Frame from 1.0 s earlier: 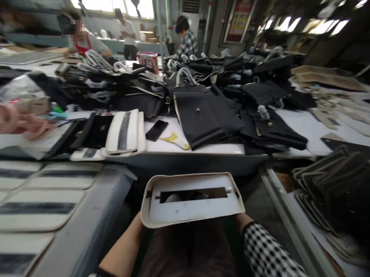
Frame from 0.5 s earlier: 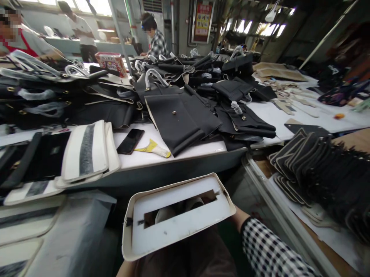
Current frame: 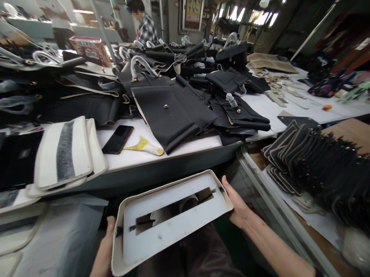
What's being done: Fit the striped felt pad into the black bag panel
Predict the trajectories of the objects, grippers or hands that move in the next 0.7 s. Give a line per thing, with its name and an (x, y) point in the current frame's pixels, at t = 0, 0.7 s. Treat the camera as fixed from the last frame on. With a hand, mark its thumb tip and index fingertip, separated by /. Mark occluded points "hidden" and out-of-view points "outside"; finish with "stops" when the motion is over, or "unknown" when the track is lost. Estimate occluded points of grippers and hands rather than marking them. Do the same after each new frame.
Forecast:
left hand: (119, 216)/(133, 230) (124, 227)/(121, 246)

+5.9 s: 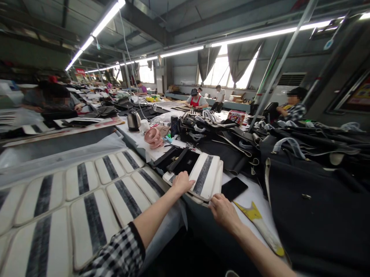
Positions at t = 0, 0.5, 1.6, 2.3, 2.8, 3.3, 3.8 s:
white felt pad with dark stripe: (203, 175) (203, 174) (209, 193) outside hidden hidden hidden
left hand: (194, 181)/(189, 178) (199, 183)/(196, 181) (191, 194)/(203, 187) outside/(265, 274) unknown
right hand: (211, 205)/(211, 206) (200, 206)/(198, 204) (218, 184)/(214, 183) outside unknown

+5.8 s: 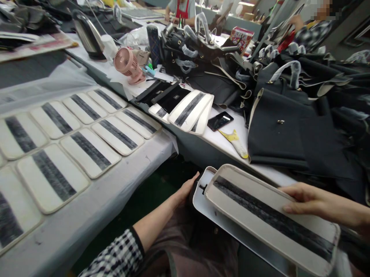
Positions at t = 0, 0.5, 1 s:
black bag body with white slotted insert: (231, 223) (229, 236) hidden
white felt pad with dark stripe: (267, 215) (249, 218) (245, 212)
right hand: (286, 209)/(270, 206) (253, 210)/(241, 203) (222, 210)/(216, 189)

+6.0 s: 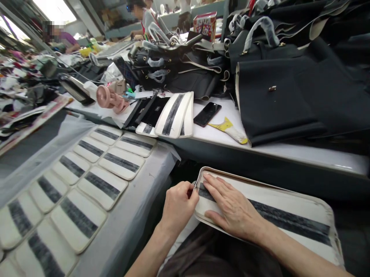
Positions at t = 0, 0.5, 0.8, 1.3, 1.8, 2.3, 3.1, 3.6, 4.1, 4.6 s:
black bag body with white slotted insert: (263, 227) (271, 230) (276, 234) (276, 234) (276, 226) (268, 228) (261, 227) (266, 220) (267, 221) (253, 220)
white felt pad with dark stripe: (266, 215) (274, 217) (278, 218) (277, 219) (282, 215) (270, 216) (264, 214) (268, 213) (268, 212) (257, 209)
left hand: (195, 190)/(197, 194) (198, 196)/(200, 203) (204, 195)/(203, 206) (208, 190)/(197, 191) (211, 189)/(201, 184) (205, 188)/(201, 175) (265, 236)/(290, 224) (333, 266)/(343, 247) (334, 266)/(356, 257) (335, 254)/(339, 246)
right hand: (208, 211)/(203, 183) (211, 212)/(204, 184) (212, 211)/(205, 184) (212, 212)/(205, 184) (214, 212)/(208, 178) (240, 178)/(226, 168) unknown

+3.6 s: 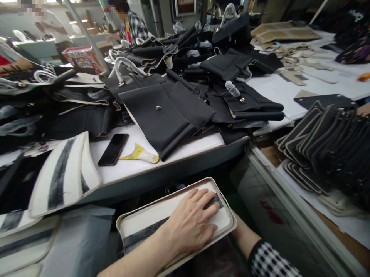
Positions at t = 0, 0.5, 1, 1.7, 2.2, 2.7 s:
black bag body with white slotted insert: (178, 231) (178, 232) (173, 238) (171, 239) (168, 243) (164, 242)
white felt pad with dark stripe: (178, 222) (177, 222) (170, 225) (168, 225) (165, 227) (162, 227)
left hand: (219, 229)/(221, 207) (220, 228)/(226, 209) (217, 219)/(218, 209) (216, 222)/(216, 206) (211, 221)/(209, 208) (213, 221)/(221, 202)

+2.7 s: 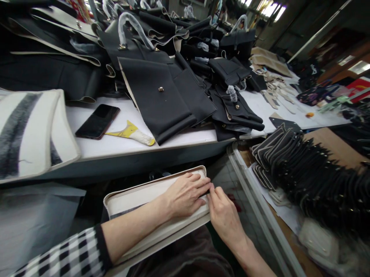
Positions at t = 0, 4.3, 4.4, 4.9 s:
black bag body with white slotted insert: (157, 219) (169, 193) (171, 193) (175, 211)
white felt pad with dark stripe: (157, 206) (172, 195) (172, 199) (173, 204)
left hand: (207, 201)/(215, 187) (186, 179)/(191, 169) (186, 179)/(192, 169) (166, 181)/(174, 173)
right hand: (211, 197)/(206, 187) (158, 166)/(164, 170) (157, 162)/(164, 171) (161, 156)/(165, 173)

